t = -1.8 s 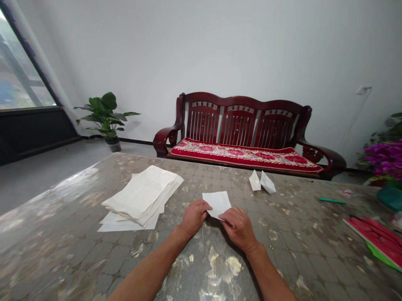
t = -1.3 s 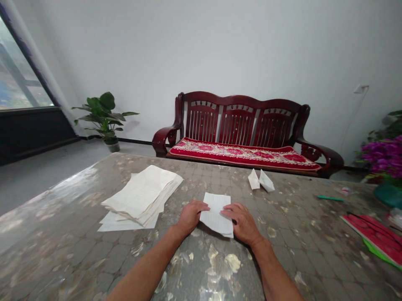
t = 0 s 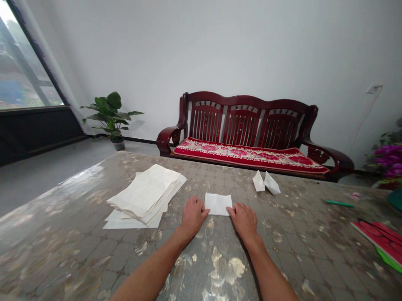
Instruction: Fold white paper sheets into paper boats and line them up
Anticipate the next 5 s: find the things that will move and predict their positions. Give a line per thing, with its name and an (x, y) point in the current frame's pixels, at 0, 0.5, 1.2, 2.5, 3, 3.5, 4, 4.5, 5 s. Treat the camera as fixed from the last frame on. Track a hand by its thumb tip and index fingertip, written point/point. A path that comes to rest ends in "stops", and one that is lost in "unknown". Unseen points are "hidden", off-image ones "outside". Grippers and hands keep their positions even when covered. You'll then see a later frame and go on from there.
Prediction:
white paper sheet being folded: (219, 204) (219, 205) (220, 204) (216, 203) (217, 203) (216, 200) (214, 196) stops
left hand: (206, 209)/(203, 211) (206, 211)/(216, 201) (206, 210)/(211, 199) (206, 208)/(203, 199) (206, 204)/(202, 200) (207, 207)/(208, 206) (210, 210)/(214, 209) (205, 211)/(207, 210) (204, 208)/(205, 210)
right hand: (229, 208)/(234, 213) (231, 207)/(234, 208) (218, 228)/(219, 210) (223, 211)/(229, 195) (224, 212)/(229, 193) (224, 211)/(232, 190) (221, 216)/(215, 210) (222, 211)/(223, 217) (221, 206)/(223, 212)

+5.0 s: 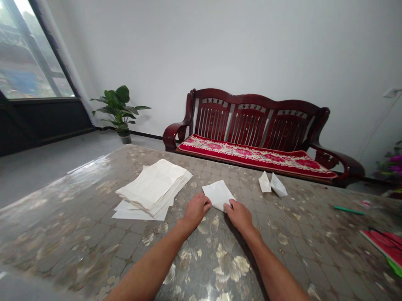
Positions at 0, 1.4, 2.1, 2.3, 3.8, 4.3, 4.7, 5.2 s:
left hand: (209, 205)/(210, 207) (209, 207)/(209, 192) (205, 205)/(209, 189) (204, 205)/(212, 194) (209, 206)/(209, 207) stops
right hand: (226, 204)/(228, 210) (226, 209)/(219, 210) (224, 213)/(217, 215) (223, 213)/(217, 215) (227, 201)/(227, 209) stops

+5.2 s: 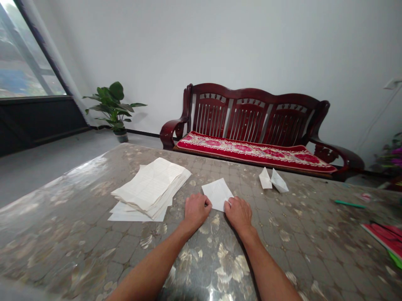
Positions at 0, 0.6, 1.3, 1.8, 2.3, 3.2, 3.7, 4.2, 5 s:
white paper sheet being folded: (217, 193) (218, 194) (219, 195) (216, 194) (216, 204) (222, 204) stops
left hand: (208, 203)/(207, 206) (211, 205)/(215, 205) (218, 218)/(221, 209) (218, 218)/(221, 210) (225, 224)/(229, 219) (215, 218)/(217, 218) (215, 206)/(212, 209) (216, 207)/(213, 204) (217, 203)/(214, 201)
right hand: (229, 202)/(229, 207) (228, 202)/(229, 204) (232, 204)/(236, 199) (225, 214)/(222, 200) (239, 214)/(232, 203) (231, 219)/(224, 213) (230, 222)/(224, 217) (226, 221)/(225, 222) (225, 220)/(226, 222)

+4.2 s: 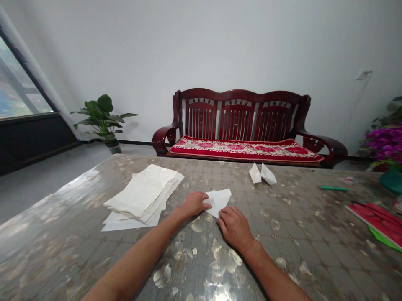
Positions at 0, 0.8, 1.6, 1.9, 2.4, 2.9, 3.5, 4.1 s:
left hand: (209, 206)/(207, 204) (210, 202)/(208, 201) (210, 202)/(208, 200) (211, 202)/(208, 200) (212, 198)/(209, 194) (208, 189)/(208, 189) (216, 211)/(220, 202) (220, 201)/(221, 191)
right hand: (219, 218)/(218, 219) (219, 218)/(220, 220) (219, 220)/(215, 218) (220, 220)/(214, 216) (220, 220)/(212, 213) stops

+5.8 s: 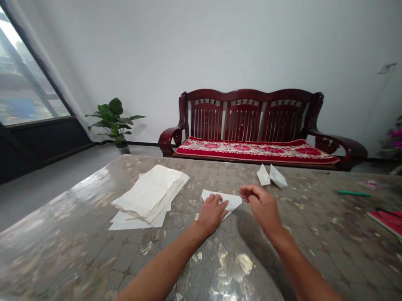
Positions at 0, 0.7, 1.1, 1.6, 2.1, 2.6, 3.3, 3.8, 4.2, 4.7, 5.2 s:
left hand: (226, 213)/(228, 204) (225, 215)/(228, 208) (226, 215)/(228, 209) (224, 212)/(226, 211) (215, 207)/(217, 195) (211, 201)/(212, 193) (207, 200)/(207, 201) (204, 203)/(205, 205) (202, 204)/(204, 207) (205, 204)/(211, 202) unknown

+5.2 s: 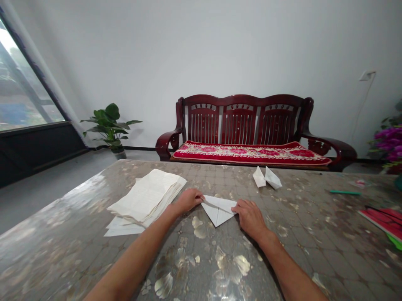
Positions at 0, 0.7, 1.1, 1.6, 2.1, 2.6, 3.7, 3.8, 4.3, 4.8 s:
white paper sheet being folded: (218, 209) (218, 209) (218, 208) (220, 207) (220, 207) (219, 207) (218, 209) (218, 209) (226, 198) (220, 202)
right hand: (239, 211)/(232, 213) (239, 211)/(233, 214) (239, 212)/(233, 215) (238, 212)/(233, 214) (231, 211)/(225, 205) (217, 221)/(221, 206) (233, 209)/(234, 207) (233, 209)/(233, 204) (240, 202)/(233, 191) (231, 210)/(225, 209)

